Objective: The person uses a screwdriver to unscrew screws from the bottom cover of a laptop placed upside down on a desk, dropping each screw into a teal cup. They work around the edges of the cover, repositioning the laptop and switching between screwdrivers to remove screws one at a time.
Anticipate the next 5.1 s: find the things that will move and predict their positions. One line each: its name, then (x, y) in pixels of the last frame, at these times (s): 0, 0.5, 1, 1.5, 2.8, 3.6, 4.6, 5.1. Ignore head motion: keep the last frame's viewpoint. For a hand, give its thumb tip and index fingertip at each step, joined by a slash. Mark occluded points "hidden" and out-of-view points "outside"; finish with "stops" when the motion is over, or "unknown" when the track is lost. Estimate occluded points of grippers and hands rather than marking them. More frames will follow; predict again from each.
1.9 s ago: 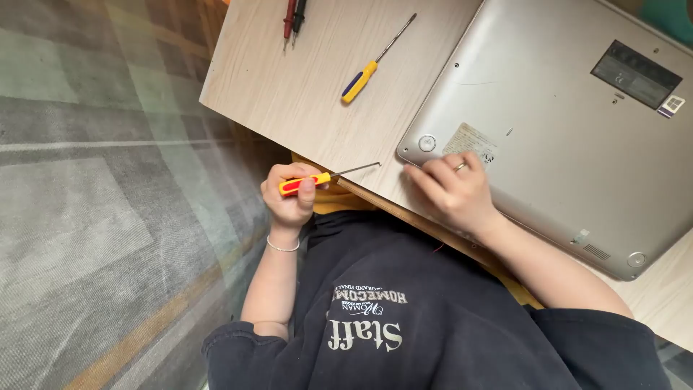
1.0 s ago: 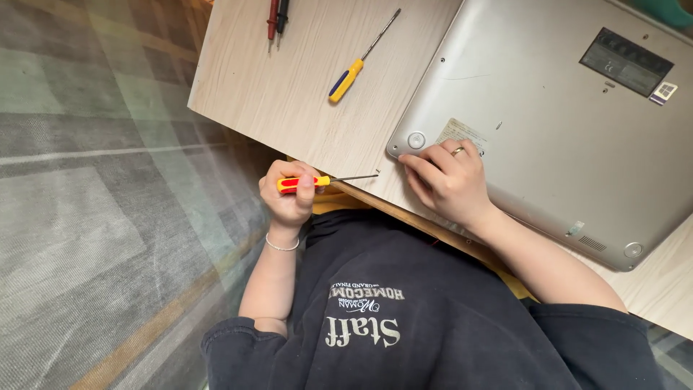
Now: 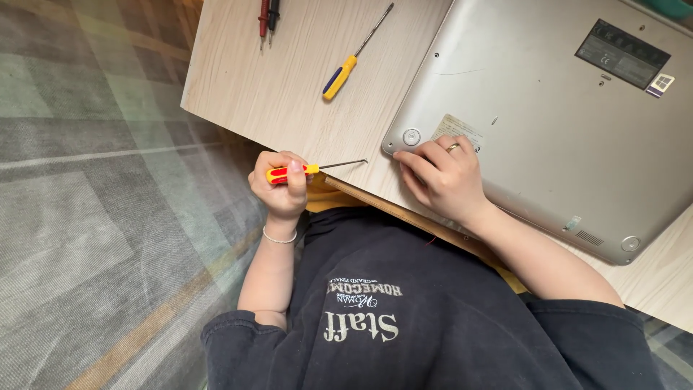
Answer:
red and yellow screwdriver: (311, 169) (311, 168) (316, 168) (316, 161) (332, 157) (336, 161) (358, 152) hidden
tiny dark screw: (366, 161) (367, 161) (368, 162) (381, 151) (394, 144) (395, 146) (401, 142) hidden
left hand: (296, 159)/(291, 164) (294, 157)/(290, 164) (302, 158)/(296, 162) (296, 154)/(294, 155) (318, 152)/(311, 151) (327, 156)/(317, 158) (363, 149)/(346, 151) (408, 170)/(419, 155)
right hand: (405, 163)/(400, 156) (406, 164)/(401, 157) (404, 164)/(400, 158) (404, 164)/(400, 158) (406, 165)/(402, 157) (406, 165)/(402, 157) (411, 165)/(400, 146) (411, 176)/(414, 164)

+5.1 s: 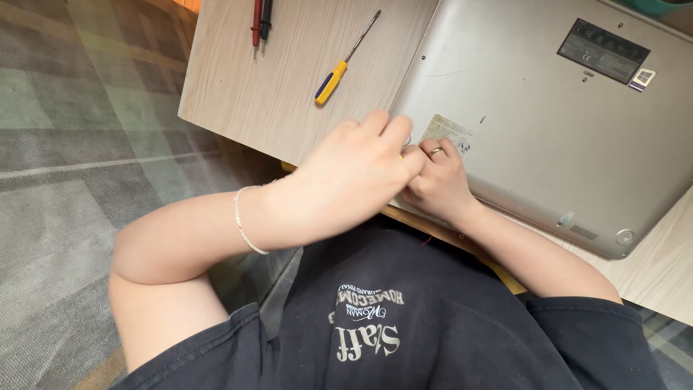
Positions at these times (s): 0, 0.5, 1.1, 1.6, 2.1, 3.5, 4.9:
left hand: (391, 173)/(401, 158) (375, 163)/(368, 155) (402, 169)/(410, 149) (385, 163)/(383, 150) (407, 171)/(415, 152) (385, 159)/(390, 142) (378, 148)/(388, 133)

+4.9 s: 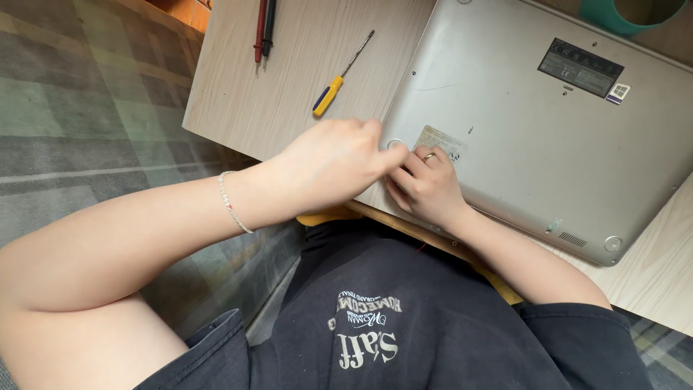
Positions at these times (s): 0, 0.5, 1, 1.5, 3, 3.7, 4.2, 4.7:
left hand: (374, 166)/(384, 151) (387, 150)/(357, 153) (379, 183)/(370, 174) (410, 148)/(368, 149) (362, 157)/(353, 159) (379, 143)/(350, 147) (358, 166)/(350, 157) (361, 158)/(365, 149)
right hand: (392, 181)/(392, 170) (391, 176)/(384, 163) (391, 166)/(393, 149) (387, 148)/(392, 144) (382, 150)/(380, 144) (375, 151)/(377, 152) (387, 154)/(385, 155) (376, 152)/(376, 147)

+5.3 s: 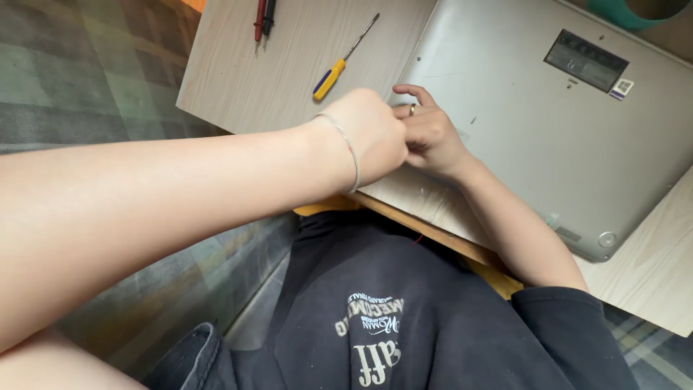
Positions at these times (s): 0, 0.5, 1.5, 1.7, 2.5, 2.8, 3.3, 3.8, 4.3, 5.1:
red and yellow screwdriver: hidden hidden hidden hidden (385, 44) (527, 12) (535, 74) (530, 84) (486, 9) (458, 1)
teal cup: (635, 11) (635, 11) (635, 11) (635, 11) (635, 11) (635, 11) outside outside outside (684, 238)
left hand: (375, 156)/(368, 154) (370, 156)/(369, 153) (375, 153)/(376, 149) (375, 152)/(370, 155) (392, 53)/(402, 32) (526, 30)/(532, 7) (532, 90)/(539, 72) (529, 96)/(533, 81) (500, 20)/(493, 19) (468, 5)/(465, 7)
right hand: (383, 146)/(389, 142) (385, 150)/(393, 147) (384, 149)/(389, 141) (384, 146)/(393, 139) (411, 196)/(398, 159) (412, 196)/(408, 167) (660, 49)/outside (627, 39)/outside outside (603, 242)/(677, 203)

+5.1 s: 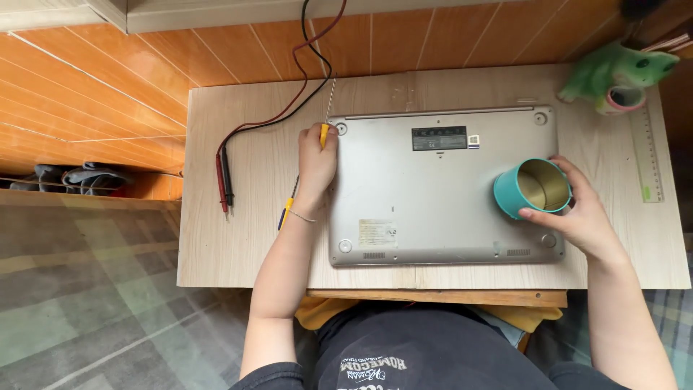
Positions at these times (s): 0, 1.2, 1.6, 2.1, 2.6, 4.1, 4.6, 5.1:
red and yellow screwdriver: (325, 129) (395, 160) (418, 164) (431, 176) (432, 176) (431, 174) (430, 175) (424, 172)
teal cup: (533, 188) (487, 133) (478, 136) (474, 138) (470, 139) stops
left hand: (332, 128)/(332, 128) (398, 161)/(395, 146) (419, 174)/(416, 157) (432, 191)/(423, 174) (433, 188)/(426, 176) (431, 184)/(423, 173) (430, 184)/(421, 175) (423, 179)/(415, 172)
right hand: (523, 214)/(544, 161) (467, 161)/(510, 106) (455, 167)/(495, 115) (452, 170)/(489, 118) (449, 170)/(483, 122) (449, 172)/(479, 125) stops

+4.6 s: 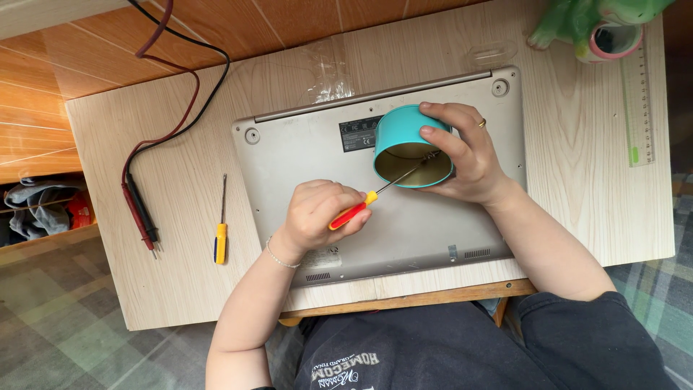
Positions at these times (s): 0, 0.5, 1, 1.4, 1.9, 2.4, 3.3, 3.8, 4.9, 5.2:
red and yellow screwdriver: (369, 197) (363, 193) (352, 185) (345, 189) (354, 197) (342, 193) (306, 159) (245, 143) (240, 248) (249, 282)
teal cup: (414, 147) (414, 148) (414, 151) (413, 147) (410, 146) (414, 147) (579, 117) (581, 135) stops
silver upside-down laptop: (382, 180) (382, 180) (382, 180) (382, 180) (382, 180) (382, 180) (382, 180) (382, 180) (358, 213) (353, 229)
tiny dark screw: hidden hidden hidden hidden hidden (414, 162) (343, 206) stops
left hand: (372, 208)/(358, 201) (363, 201)/(350, 196) (346, 186)/(341, 182) (342, 191)/(327, 186) (358, 200)/(339, 204) (338, 197)/(319, 197) (288, 155)/(284, 156) (242, 167)/(239, 144) (255, 266)/(254, 250) (244, 304)/(233, 270)
right hand: (397, 179)/(423, 132) (398, 178)/(423, 134) (399, 176)/(421, 140) (396, 174)/(422, 134) (396, 174)/(416, 131) (398, 171)/(420, 125) (542, 135)/(621, 87) (523, 194)/(556, 178) (468, 229)/(510, 189) (488, 144)/(515, 106)

